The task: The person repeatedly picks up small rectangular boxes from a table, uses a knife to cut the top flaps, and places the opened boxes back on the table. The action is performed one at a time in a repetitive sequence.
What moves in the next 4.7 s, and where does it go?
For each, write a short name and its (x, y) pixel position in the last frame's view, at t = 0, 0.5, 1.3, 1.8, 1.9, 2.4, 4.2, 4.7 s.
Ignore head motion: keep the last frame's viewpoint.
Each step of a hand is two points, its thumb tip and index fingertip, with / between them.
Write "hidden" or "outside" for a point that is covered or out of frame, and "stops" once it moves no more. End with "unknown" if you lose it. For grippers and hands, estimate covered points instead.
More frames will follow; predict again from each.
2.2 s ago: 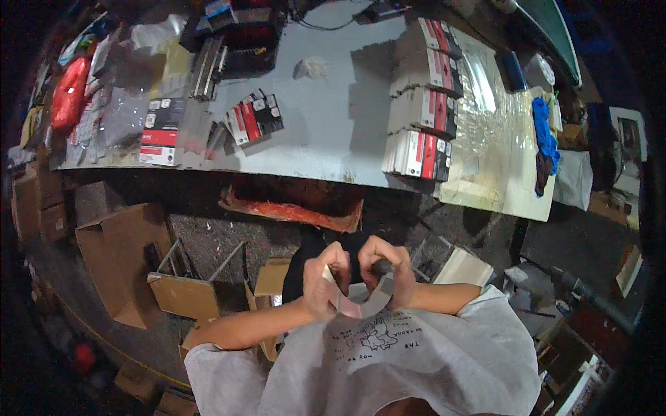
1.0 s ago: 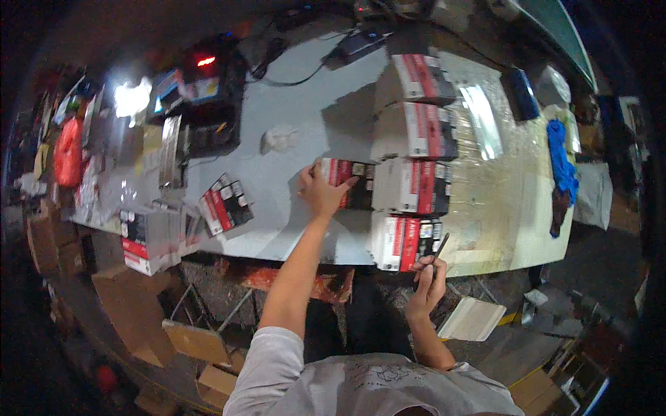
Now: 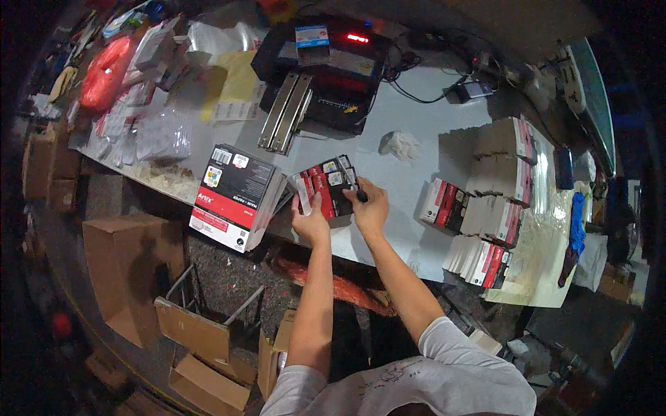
black-handled knife tool: (354, 184) (400, 237) (386, 201) (409, 243) (414, 251) (409, 249) (395, 289) (395, 287)
stack of red-black flat boxes: (327, 190) (365, 224) (340, 212) (369, 247) (373, 253) (377, 253) (375, 272) (375, 272)
left hand: (318, 195)/(300, 194) (346, 235)/(325, 226) (331, 221)/(304, 211) (372, 251)/(357, 239) (378, 259)/(364, 247) (377, 255)/(367, 252) (365, 262)/(363, 266) (365, 261)/(361, 268)
right hand: (346, 192)/(360, 181) (384, 233)/(395, 223) (366, 213)/(372, 200) (389, 248)/(394, 235) (393, 254)/(398, 241) (402, 257)/(406, 242) (400, 299)/(407, 291) (396, 294)/(404, 291)

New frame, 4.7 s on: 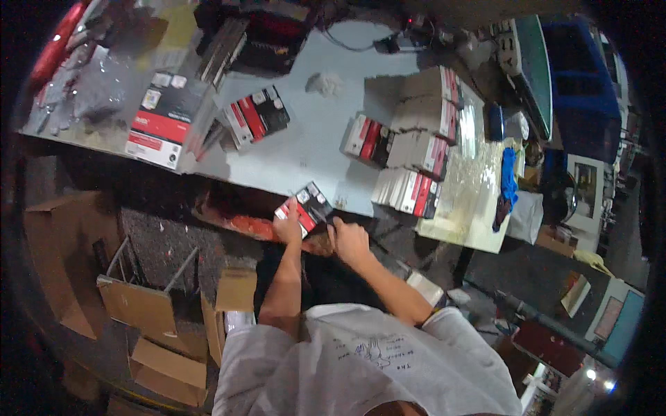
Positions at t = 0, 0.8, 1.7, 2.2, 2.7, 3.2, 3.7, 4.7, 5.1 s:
black-handled knife tool: (326, 220) (330, 220) (345, 200) (347, 210) (403, 177) (400, 199) (276, 102) (345, 178) (340, 182)
stack of red-black flat boxes: (305, 209) (302, 209) (322, 226) (349, 275) (379, 179) (372, 141) stops
stack of red-black flat boxes: (256, 115) (256, 115) (256, 115) (256, 115) (256, 115) (256, 115) (254, 115) (314, 183) (315, 179)
left hand: (294, 199)/(291, 208) (293, 198)/(289, 206) (321, 220)/(304, 231) (348, 244)/(341, 232) (376, 182)/(340, 146) (379, 135)/(345, 118) (248, 123)/(224, 123) (317, 190)/(301, 176) (319, 179)/(302, 178)
right hand: (328, 226)/(335, 225) (335, 231)/(342, 223) (364, 204)/(343, 212) (369, 233)/(342, 226) (406, 177)/(402, 174) (389, 194)/(389, 191) (269, 115)/(281, 105) (331, 190)/(331, 173) (328, 190)/(334, 168)

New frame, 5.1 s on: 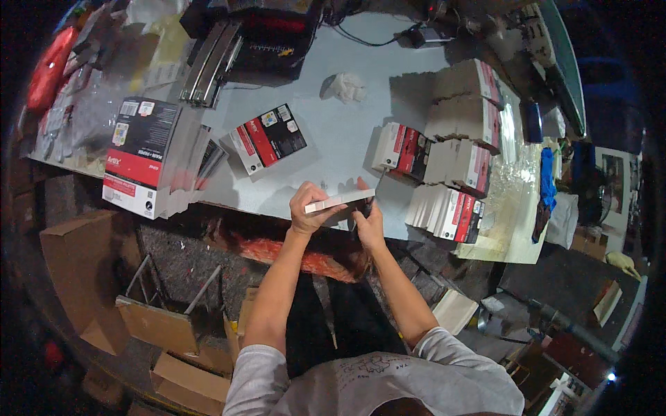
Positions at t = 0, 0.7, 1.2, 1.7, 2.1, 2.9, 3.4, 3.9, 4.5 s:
black-handled knife tool: (368, 202) (346, 251) (340, 248) (333, 244) (355, 248) (346, 249) (358, 259) (377, 251) (357, 223)
stack of red-black flat boxes: (339, 202) (328, 224) (332, 225) (330, 219) (331, 225) (329, 230) (332, 241) (327, 240) (340, 273)
left hand: (344, 203)/(324, 202) (317, 211)/(312, 218) (321, 213)/(317, 222) (321, 212)/(316, 222) (322, 213)/(316, 223) (320, 222)/(318, 232) (321, 230)/(315, 230) (315, 228)/(312, 234) (335, 257)/(327, 261)
right hand: (355, 213)/(361, 186) (353, 263)/(356, 249) (343, 264)/(352, 256) (336, 252)/(344, 250) (360, 259)/(369, 253) (347, 251)/(356, 250) (360, 267)/(368, 260) (379, 260)/(388, 254) (361, 232)/(363, 241)

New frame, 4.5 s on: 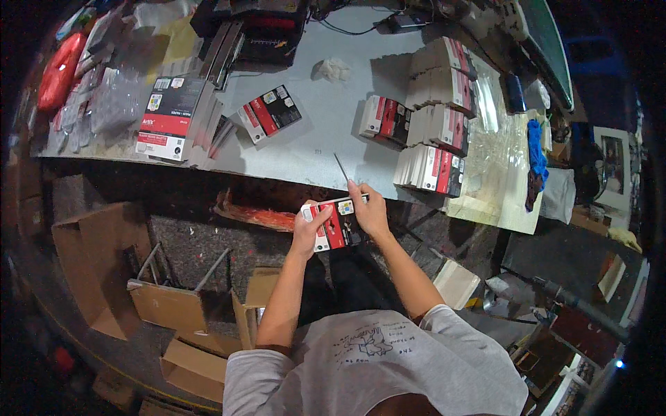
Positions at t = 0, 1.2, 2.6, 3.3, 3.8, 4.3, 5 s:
black-handled knife tool: (348, 179) (409, 173) (296, 116) (362, 160) (360, 167) (353, 212) (340, 207)
stack of red-black flat boxes: (335, 224) (355, 201) (387, 120) stops
stack of red-black flat boxes: (270, 113) (270, 113) (272, 114) (327, 168) (330, 167) (329, 193) (334, 190)
left hand: (329, 208)/(323, 213) (363, 198)/(338, 170) (263, 125)/(247, 129) (330, 175)/(313, 161) (332, 171)/(317, 172) (320, 181)/(317, 192) (325, 178)/(320, 188)
right hand: (351, 184)/(354, 196) (402, 168)/(392, 179) (290, 124)/(303, 109) (346, 173)/(346, 156) (347, 176)/(352, 159) (356, 223)/(360, 209) (334, 221)/(344, 212)

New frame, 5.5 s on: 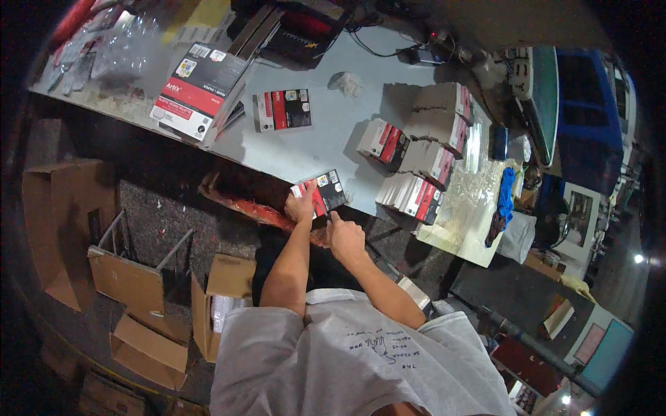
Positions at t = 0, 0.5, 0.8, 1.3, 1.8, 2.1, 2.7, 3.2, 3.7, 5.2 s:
black-handled knife tool: (329, 213) (322, 200) (344, 219) (334, 221) (334, 219) (331, 221) (336, 221) (345, 219) (389, 227) (432, 207)
stack of red-black flat boxes: (319, 194) (323, 196) (321, 199) (308, 202) (309, 202) (309, 202) (311, 201) (311, 199) (364, 239) (391, 146)
left hand: (314, 182)/(303, 192) (318, 190)/(308, 198) (316, 188)/(305, 197) (298, 189)/(292, 195) (301, 189)/(295, 195) (303, 190)/(296, 197) (303, 189)/(298, 195) (300, 187)/(295, 190) (348, 236)/(328, 242) (390, 151)/(363, 123)
right hand: (329, 223)/(334, 216) (318, 211)/(326, 212) (346, 229)/(352, 223) (335, 229)/(341, 221) (336, 226)/(341, 222) (329, 225)/(337, 225) (338, 229)/(344, 226) (349, 226)/(356, 224) (399, 234)/(377, 235) (425, 202)/(427, 201)

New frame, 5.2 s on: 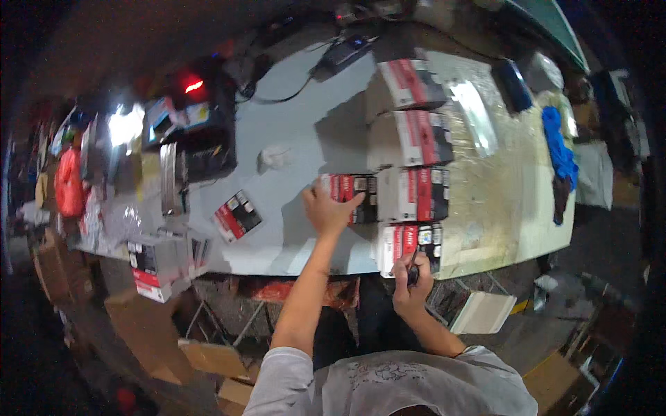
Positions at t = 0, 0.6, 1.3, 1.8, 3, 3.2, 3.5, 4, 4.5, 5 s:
black-handled knife tool: (412, 264) (244, 213) (326, 292) (321, 296) (322, 289) (324, 286) (326, 277) (334, 272) (296, 373) (382, 270)
stack of red-black flat boxes: (237, 216) (247, 233) (312, 269) (313, 270) (315, 272) (311, 272) (321, 271) (305, 299) (287, 392) (334, 324)
left hand: (361, 195)/(319, 181) (255, 240)/(234, 243) (298, 264)/(307, 266) (300, 263)/(307, 265) (301, 266)/(307, 269) (298, 268)/(306, 270) (306, 268)/(312, 272) (298, 290)/(299, 292) (247, 365)/(282, 359) (346, 327)/(310, 290)
right hand: (399, 262)/(403, 259) (258, 223)/(251, 204) (325, 302)/(340, 290) (322, 304)/(327, 294) (322, 296)/(333, 294) (323, 294)/(334, 291) (323, 286)/(331, 283) (327, 287)/(336, 274) (296, 377)/(295, 356) (379, 280)/(368, 282)

